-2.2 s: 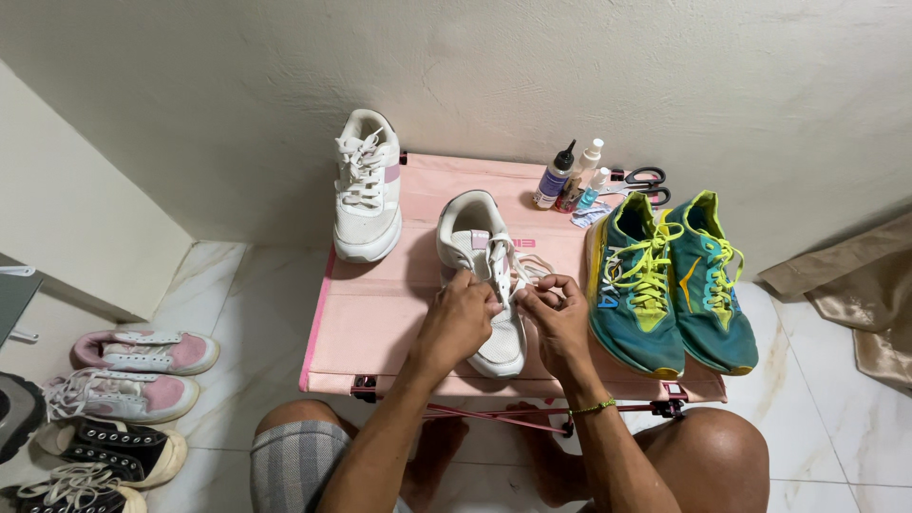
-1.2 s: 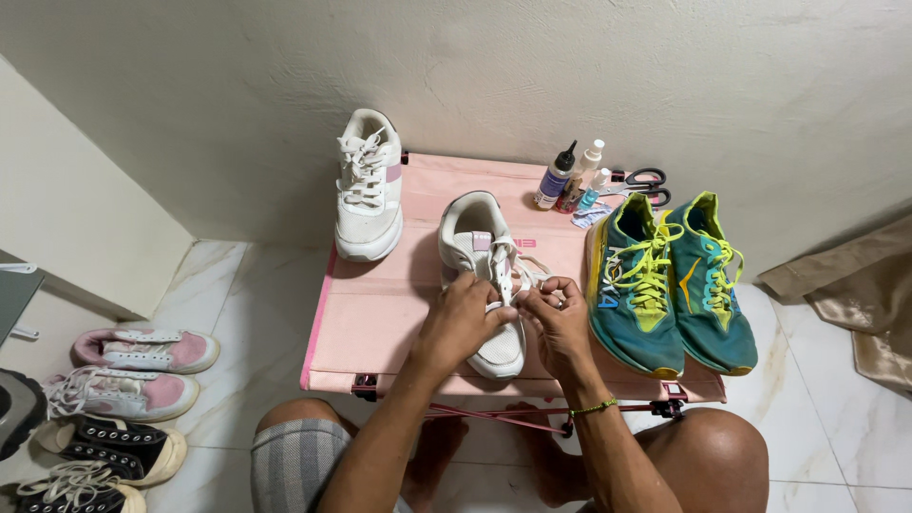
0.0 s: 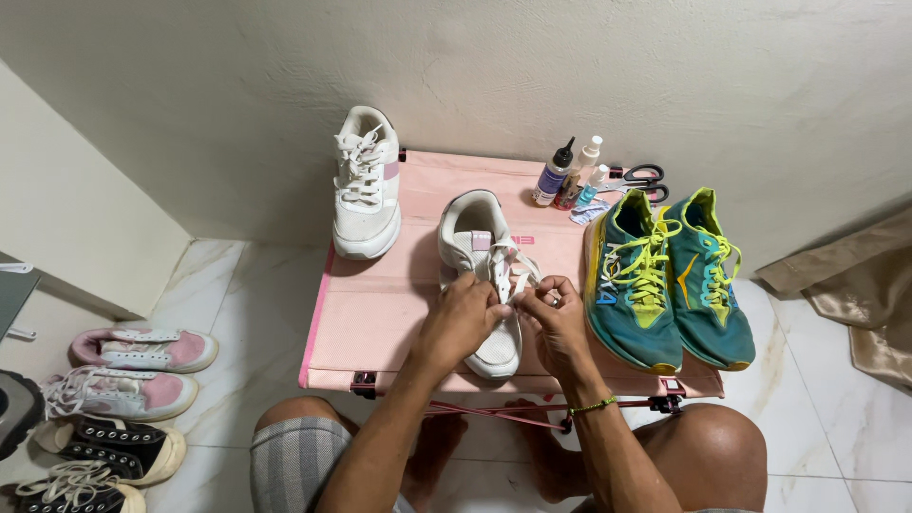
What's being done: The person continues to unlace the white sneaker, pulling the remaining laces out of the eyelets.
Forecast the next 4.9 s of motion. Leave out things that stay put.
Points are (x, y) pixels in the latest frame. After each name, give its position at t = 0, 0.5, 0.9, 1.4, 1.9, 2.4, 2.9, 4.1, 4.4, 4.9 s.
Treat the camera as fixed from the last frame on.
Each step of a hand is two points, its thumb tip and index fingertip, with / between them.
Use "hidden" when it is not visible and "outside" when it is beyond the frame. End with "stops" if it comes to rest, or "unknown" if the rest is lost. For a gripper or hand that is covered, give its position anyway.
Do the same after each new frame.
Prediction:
left hand: (507, 309)/(492, 312) (512, 303)/(498, 310) (484, 286)/(480, 301) (494, 294)/(485, 297) (505, 297)/(490, 303) (489, 267)/(484, 270) (492, 303)/(487, 307) (515, 291)/(490, 286) (498, 293)/(497, 297) (506, 276)/(473, 280)

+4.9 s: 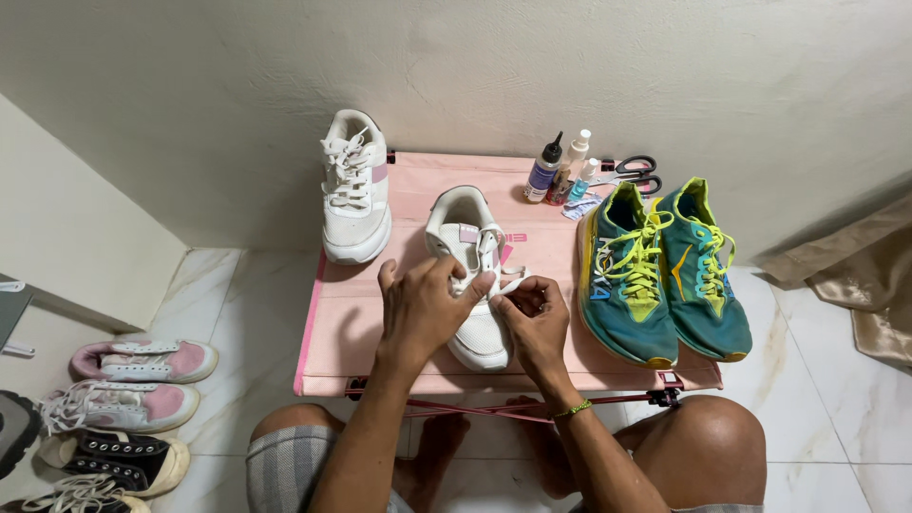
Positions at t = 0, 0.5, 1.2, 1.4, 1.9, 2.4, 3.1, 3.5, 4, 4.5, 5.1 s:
left hand: (492, 275)/(460, 280) (486, 295)/(484, 295) (496, 301)/(486, 295) (486, 302)/(481, 304) (485, 299)/(478, 305) (470, 291)/(468, 303) (472, 287)/(472, 298) (486, 302)/(475, 308) (486, 301)/(482, 308) (486, 298)/(479, 309) (471, 288)/(471, 303)
right hand: (496, 298)/(521, 287) (502, 295)/(525, 287) (518, 280)/(537, 278) (510, 287)/(536, 280) (508, 286)/(535, 277) (511, 286)/(533, 280) (514, 289)/(536, 281) (506, 291)/(531, 282) (509, 288)/(532, 281) (505, 296)/(528, 287) (497, 308)/(521, 294)

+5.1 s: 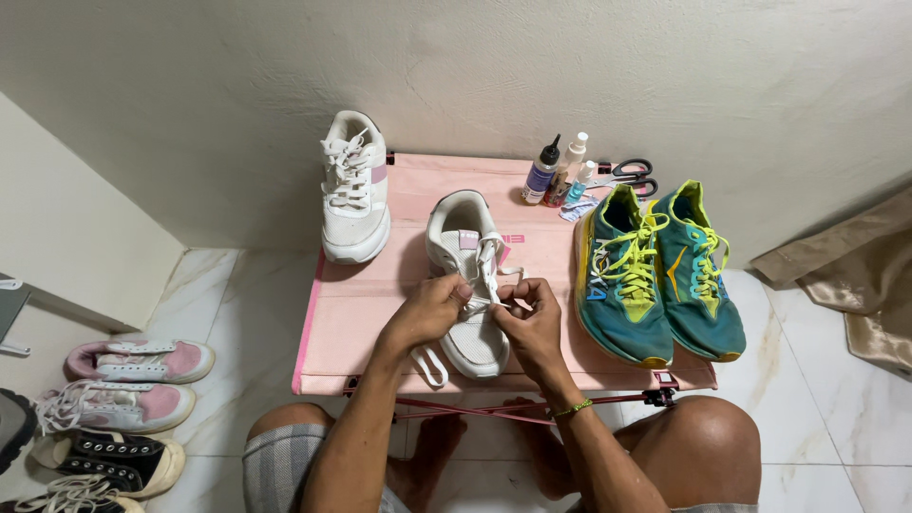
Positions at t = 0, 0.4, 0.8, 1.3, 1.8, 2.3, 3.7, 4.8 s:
white shoelace: (484, 296) (488, 296) (493, 284) (504, 286) (497, 274) (498, 281) (485, 277) (478, 293)
left hand: (469, 287)/(469, 302) (497, 284)/(493, 291) (499, 277)/(485, 270) (513, 285)/(502, 264) (479, 295)/(481, 288) (486, 317)/(479, 280) (489, 284)/(489, 262) (449, 296)/(446, 277)
right hand: (495, 308)/(519, 293) (476, 317)/(486, 281) (478, 317)/(490, 270) (484, 302)/(489, 289) (527, 269)/(536, 263) (527, 272)/(540, 262) (491, 290)/(498, 245) (460, 310)/(473, 300)

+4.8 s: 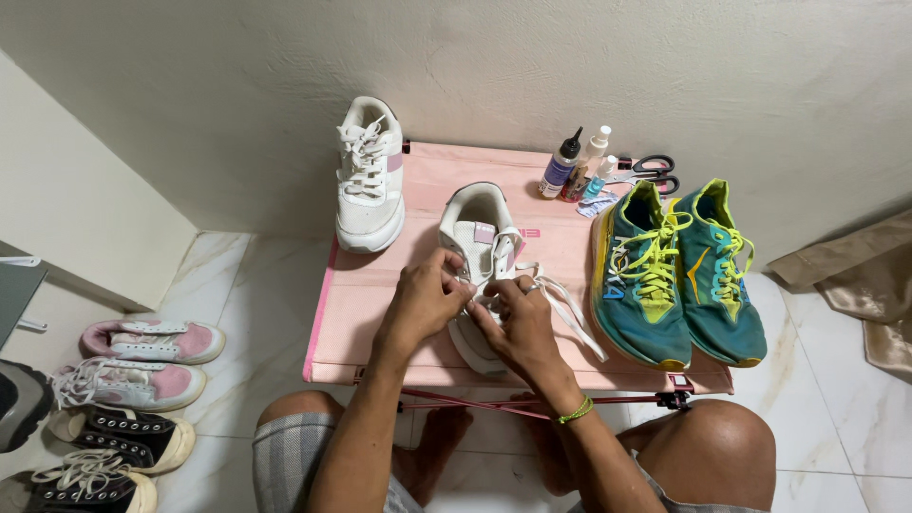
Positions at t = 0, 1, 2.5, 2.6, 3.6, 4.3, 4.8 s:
white shoelace: (493, 288) (489, 283) (470, 288) (461, 288) (485, 278) (486, 273) (494, 269)
left hand: (463, 290)/(461, 270) (463, 290)/(458, 300) (451, 284)/(456, 290) (447, 279)/(448, 279) (469, 277)/(470, 269) (468, 266)/(469, 259) (463, 272)/(459, 278)
right hand: (474, 304)/(488, 294) (466, 295)/(475, 298) (468, 298)/(478, 299) (486, 290)/(491, 288) (502, 277)/(503, 264) (510, 269)/(506, 254) (531, 258)/(521, 241)

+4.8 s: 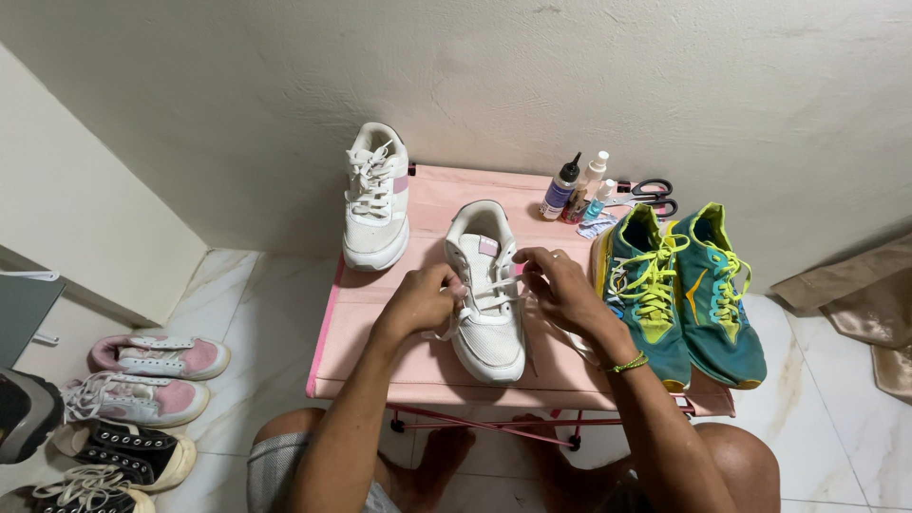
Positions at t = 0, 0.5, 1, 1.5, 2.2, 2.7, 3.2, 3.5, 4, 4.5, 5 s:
left hand: (463, 292)/(459, 298) (472, 288)/(466, 280) (473, 291)/(474, 280) (479, 294)/(468, 276) (463, 293)/(467, 282) (458, 295)/(465, 282) (465, 296)/(472, 285) (473, 289)/(463, 293) (464, 290)/(458, 294) (466, 297)/(463, 283) (463, 292)/(466, 277)
right hand: (530, 279)/(520, 262) (566, 263)/(578, 220) (507, 287)/(498, 275) (494, 289)/(500, 268) (507, 279)/(505, 265) (519, 280)/(517, 269) (499, 270)/(505, 270) (510, 262)/(513, 247) (530, 252)/(522, 251) (539, 253)/(528, 249) (539, 251)/(527, 247)

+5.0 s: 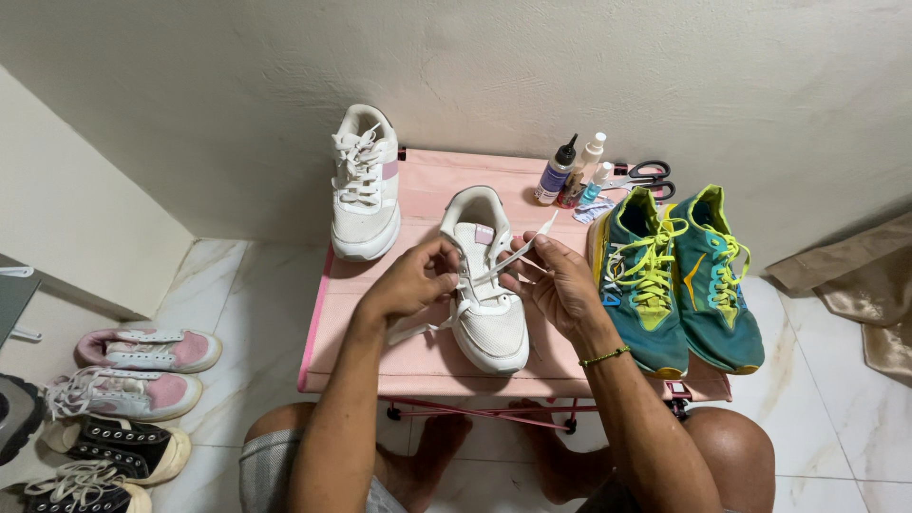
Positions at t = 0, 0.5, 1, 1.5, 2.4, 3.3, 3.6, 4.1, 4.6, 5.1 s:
white shoelace: (499, 266) (497, 267) (496, 268) (495, 269) (485, 291) (483, 293) (472, 291) (468, 288) (478, 296) (482, 288)
left hand: (458, 281)/(461, 266) (455, 284)/(456, 266) (470, 285)/(456, 303) (465, 279)/(455, 290) (467, 298)/(455, 301) (458, 282)/(450, 294) (468, 286)/(457, 299) (463, 266)/(452, 289) (451, 259)/(461, 248) (478, 274)/(481, 261)
right hand: (536, 239)/(524, 234) (531, 242)/(523, 237) (529, 241)/(523, 237) (528, 242)/(521, 239) (516, 245)/(519, 242) (505, 258)/(514, 247) (473, 289)/(479, 276) (472, 293)/(480, 287) (510, 271)/(505, 261) (496, 300)/(492, 281)

